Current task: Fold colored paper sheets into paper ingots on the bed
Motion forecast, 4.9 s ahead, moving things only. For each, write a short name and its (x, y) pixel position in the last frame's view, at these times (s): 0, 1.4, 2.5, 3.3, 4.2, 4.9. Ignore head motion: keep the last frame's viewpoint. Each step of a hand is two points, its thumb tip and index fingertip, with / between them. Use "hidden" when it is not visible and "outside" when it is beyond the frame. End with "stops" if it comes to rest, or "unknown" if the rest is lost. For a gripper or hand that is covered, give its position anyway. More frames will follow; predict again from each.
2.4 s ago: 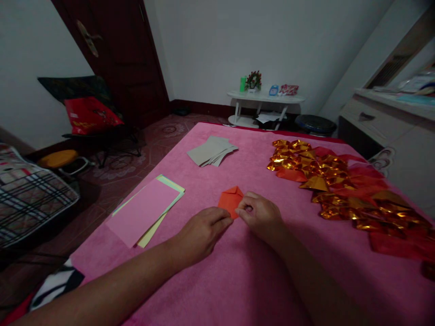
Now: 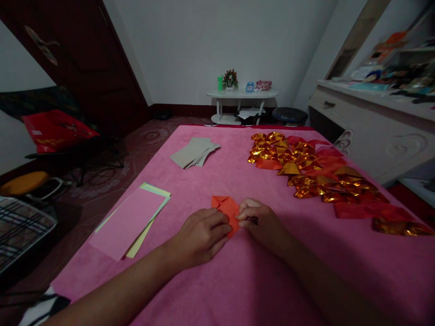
left hand: (228, 236)/(235, 231) (234, 229)/(241, 227) (231, 221)/(227, 217) (221, 219)/(230, 221) (224, 227)/(234, 224) (230, 231)/(234, 229)
right hand: (243, 222)/(243, 227) (247, 220)/(237, 224) (243, 220)/(238, 225) (245, 218)/(236, 216) (242, 218)/(237, 222) (236, 212)/(234, 216)

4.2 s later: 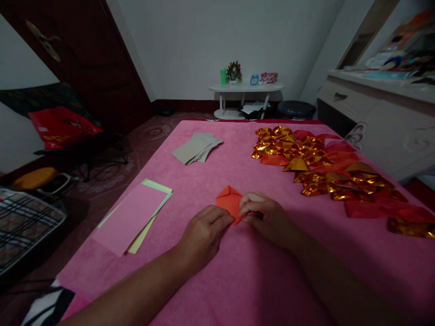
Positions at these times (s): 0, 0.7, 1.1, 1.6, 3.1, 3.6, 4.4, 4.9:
left hand: (226, 225)/(237, 222) (233, 229)/(237, 227) (229, 229)/(236, 227) (227, 228)/(238, 222) (225, 225)/(235, 219) (225, 218)/(230, 224) (227, 212)/(225, 215) (225, 215)/(229, 208)
right hand: (246, 216)/(240, 220) (239, 210)/(237, 214) (242, 208)/(237, 207) (244, 210)/(242, 210) (240, 214)/(234, 214) (242, 219)/(237, 219) stops

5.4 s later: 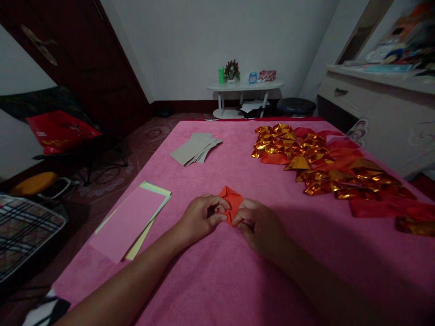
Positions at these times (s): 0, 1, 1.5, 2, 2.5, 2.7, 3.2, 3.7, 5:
left hand: (227, 217)/(229, 212) (230, 215)/(232, 216) (229, 215)/(226, 212) (225, 209)/(224, 200) (214, 209)/(228, 203) (212, 209)/(227, 203) (222, 218)/(236, 206) (225, 209)/(233, 208) (227, 196)/(222, 201)
right hand: (244, 224)/(235, 228) (243, 228)/(240, 231) (235, 226)/(237, 236) (238, 223)/(234, 227) (253, 225)/(243, 217) (244, 222)/(239, 222) (257, 208)/(253, 212) (254, 208)/(245, 206) (252, 198)/(255, 204)

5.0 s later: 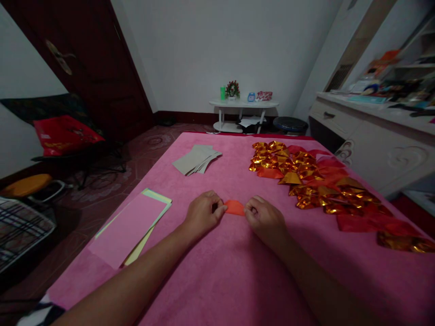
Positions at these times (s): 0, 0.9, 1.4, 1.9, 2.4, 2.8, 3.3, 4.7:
left hand: (225, 206)/(221, 210) (226, 203)/(222, 206) (239, 206)/(233, 204) (238, 207)/(236, 204) (240, 212)/(236, 208) (239, 213)/(236, 213) (238, 214)/(235, 215) (236, 207)/(234, 207)
right hand: (248, 209)/(250, 214) (246, 204)/(247, 205) (245, 203)/(247, 199) (241, 206)/(240, 205) (246, 204)/(243, 205) (244, 211)/(243, 218) (242, 214)/(241, 217) (239, 211)/(244, 217)

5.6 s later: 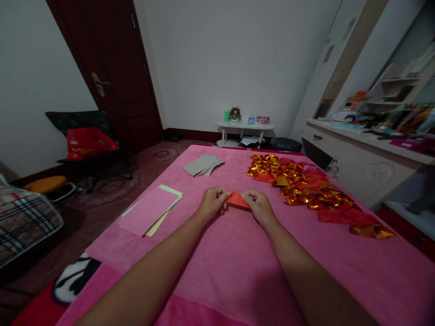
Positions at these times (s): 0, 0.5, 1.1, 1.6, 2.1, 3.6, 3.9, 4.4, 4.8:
left hand: (233, 192)/(229, 200) (235, 195)/(234, 191) (235, 195)/(233, 193) (230, 192)/(228, 196) (233, 194)/(230, 194) (229, 197)/(234, 194) (226, 193)/(229, 190) (228, 195)/(224, 200) (230, 193)/(222, 200)
right hand: (241, 194)/(245, 202) (246, 192)/(249, 200) (244, 194)/(245, 201) (240, 193)/(240, 199) (236, 200)/(234, 198) (238, 197)/(235, 193) (245, 197)/(238, 194) (243, 193)/(245, 197) (242, 194)/(244, 200)

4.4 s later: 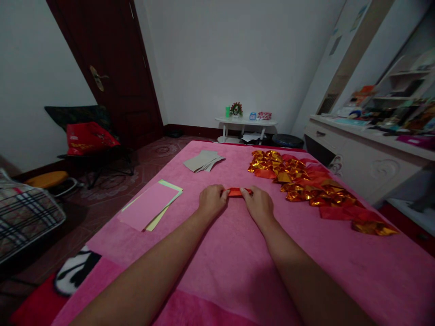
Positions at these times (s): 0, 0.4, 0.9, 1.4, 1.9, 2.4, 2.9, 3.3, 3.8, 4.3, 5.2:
orange folded paper ingot: (235, 192) (235, 193) (235, 193) (235, 193) (235, 192) (235, 192) (244, 181) (261, 178) stops
left hand: (228, 191)/(225, 195) (230, 189)/(223, 195) (231, 186)/(225, 195) (231, 185)/(226, 195) (231, 185)/(227, 196) (231, 185)/(227, 197) (227, 181)/(227, 191) (227, 181)/(228, 193) (229, 185)/(228, 195) (185, 189)/(185, 187) (151, 223)/(157, 208)
right hand: (243, 189)/(246, 193) (242, 189)/(245, 196) (243, 189)/(245, 196) (243, 188)/(244, 196) (244, 188)/(243, 197) (244, 187)/(243, 198) (255, 183)/(252, 188) (272, 179)/(273, 180) (271, 180)/(271, 176) (258, 184)/(255, 181) (256, 186)/(253, 185)

